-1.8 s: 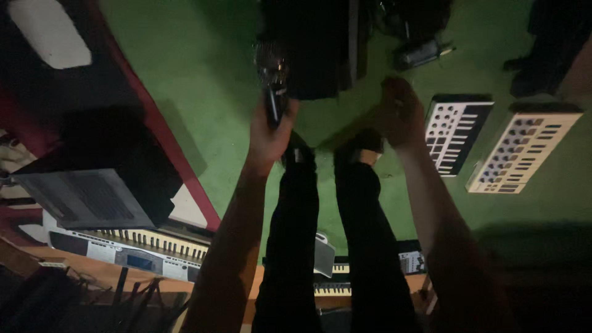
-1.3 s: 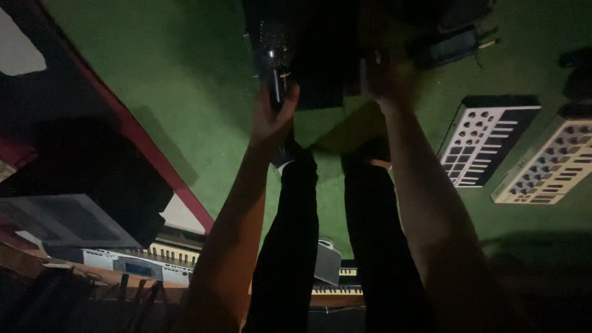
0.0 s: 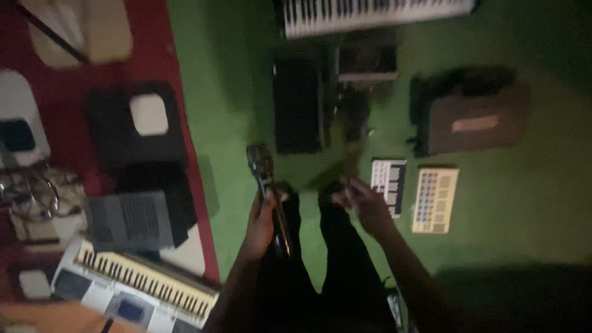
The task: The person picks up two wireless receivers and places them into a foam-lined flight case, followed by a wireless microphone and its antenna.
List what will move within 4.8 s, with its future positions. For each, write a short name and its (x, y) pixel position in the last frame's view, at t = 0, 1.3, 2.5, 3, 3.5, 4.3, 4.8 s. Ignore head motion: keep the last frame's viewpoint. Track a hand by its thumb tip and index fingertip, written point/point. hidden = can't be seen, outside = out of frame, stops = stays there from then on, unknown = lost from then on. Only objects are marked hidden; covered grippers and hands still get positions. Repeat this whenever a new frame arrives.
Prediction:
black handheld wireless microphone: (270, 199) outside outside outside outside outside outside
thin black rod antenna: (350, 153) outside outside outside outside outside outside
left hand: (268, 193)/(277, 191) outside/(321, 332) outside outside outside outside outside
right hand: (349, 191)/(342, 182) outside outside outside outside outside outside

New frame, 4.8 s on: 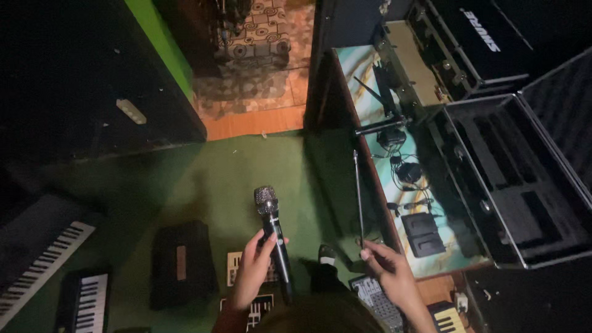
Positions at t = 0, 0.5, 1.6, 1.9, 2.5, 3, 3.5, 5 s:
black handheld wireless microphone: (275, 240) (299, 175) (271, 65) (288, 52) (334, 35) (367, 38) (383, 35) (392, 60)
thin black rod antenna: (359, 205) (368, 139) (328, 60) (342, 48) (372, 40) (396, 39) (402, 60) hidden
left hand: (274, 234)/(281, 235) (297, 175)/(301, 176) (270, 62)/(275, 67) (288, 47)/(292, 53) (332, 33)/(334, 41) (364, 34)/(366, 41) (385, 34)/(386, 41) (390, 67)/(389, 74)
right hand: (364, 253)/(364, 244) (379, 178)/(374, 171) (328, 87)/(329, 85) (339, 73)/(341, 73) (370, 64)/(370, 63) (378, 54)/(381, 57) (379, 73)/(384, 73) (381, 55)/(400, 63)

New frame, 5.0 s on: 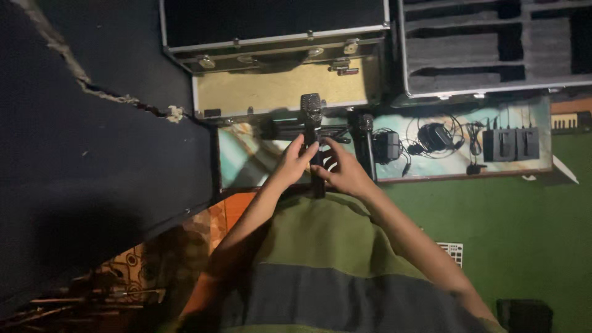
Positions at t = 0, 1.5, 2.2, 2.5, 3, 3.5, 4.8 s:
black handheld wireless microphone: (314, 145) (350, 151) stops
AA battery: hidden hidden hidden hidden hidden (352, 104) (344, 76)
left hand: (316, 146)/(316, 143) (322, 138)/(324, 124) (321, 144)/(320, 121) (314, 133)/(316, 106) (347, 147)/(351, 107) (346, 109)/(345, 101) (353, 171)/(343, 124)
right hand: (316, 168)/(323, 137) (346, 171)/(361, 150) (346, 168)/(363, 146) (349, 159)/(360, 147) (355, 147)/(356, 137) (362, 109)/(363, 104) (408, 163)/(415, 127)

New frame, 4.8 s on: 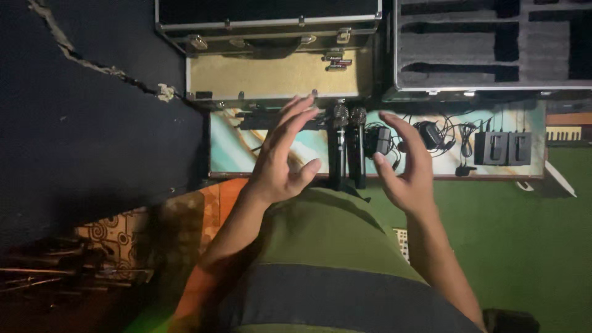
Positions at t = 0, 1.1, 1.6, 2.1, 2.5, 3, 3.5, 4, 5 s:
left hand: (319, 158)/(313, 111) (322, 186)/(311, 147) (318, 195)/(322, 154) (356, 224)/(371, 190) (444, 262)/(466, 234) (531, 301)/(554, 285) (540, 252)/(557, 234) (560, 161)/(576, 132) (559, 144)/(551, 114)
right hand: (379, 156)/(388, 120) (414, 182)/(424, 153) (402, 215)/(421, 189) (421, 275)/(448, 263) (491, 323)/(523, 319) outside (584, 292)/outside outside outside

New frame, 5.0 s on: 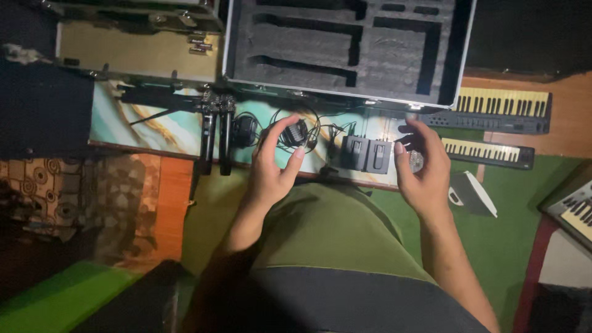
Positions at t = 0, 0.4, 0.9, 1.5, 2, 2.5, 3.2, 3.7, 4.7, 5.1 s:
black bodypack receiver with belt clip: (355, 153) (355, 153) (357, 153) (357, 151) (357, 150) (355, 171) (355, 158) (349, 144) (356, 148) (360, 136)
lavalier microphone with bundled cable: (332, 148) (332, 148) (335, 149) (336, 144) (339, 143) (338, 160) (341, 169) (344, 177) (379, 160) (370, 145)
left hand: (301, 148)/(292, 117) (301, 142)/(297, 114) (343, 152)/(342, 144) (342, 148)/(333, 139) (339, 148)/(335, 143) (333, 169)/(342, 159) (353, 167)/(359, 166) (345, 162)/(351, 154) (341, 166)/(354, 142) (327, 155)/(325, 134)
right hand: (400, 145)/(412, 119) (387, 150)/(398, 127) (354, 172)/(363, 136) (351, 173)/(364, 133) (353, 175)/(363, 135) (348, 202)/(367, 153) (347, 189)/(376, 142) (353, 182)/(356, 155) (367, 153)/(369, 137) (378, 147)/(385, 135)

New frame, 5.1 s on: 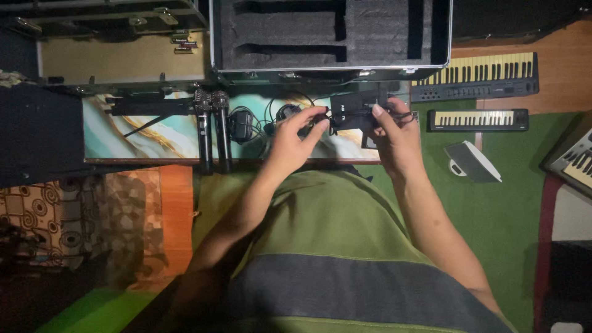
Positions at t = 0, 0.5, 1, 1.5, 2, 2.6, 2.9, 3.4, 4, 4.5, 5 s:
black bodypack receiver with belt clip: (357, 109) (338, 97) (305, 75) (278, 28) (268, 5) (272, 25) (278, 28) (275, 23) (281, 15) (281, 15) (281, 24)
lavalier microphone with bundled cable: (368, 115) (349, 100) (316, 82) (287, 34) (271, 4) (266, 17) (267, 19) (268, 19) (263, 17) (259, 16) (260, 29)
left hand: (328, 127)/(323, 106) (314, 121)/(310, 103) (276, 91)/(276, 86) (250, 38)/(249, 37) (243, 14)/(240, 18) (239, 14)/(240, 18) (241, 22)/(242, 21) (242, 18)/(244, 18) (242, 29)/(243, 24) (243, 31)/(246, 29) (240, 26)/(244, 32)
right hand: (378, 111)/(383, 100) (357, 95)/(356, 88) (323, 70)/(322, 65) (290, 24)/(296, 23) (280, 3)/(290, 6) (275, 15)/(285, 21) (285, 21)/(290, 26) (285, 20)/(295, 20) (272, 34)/outside (271, 37)/outside (279, 43)/(274, 16)

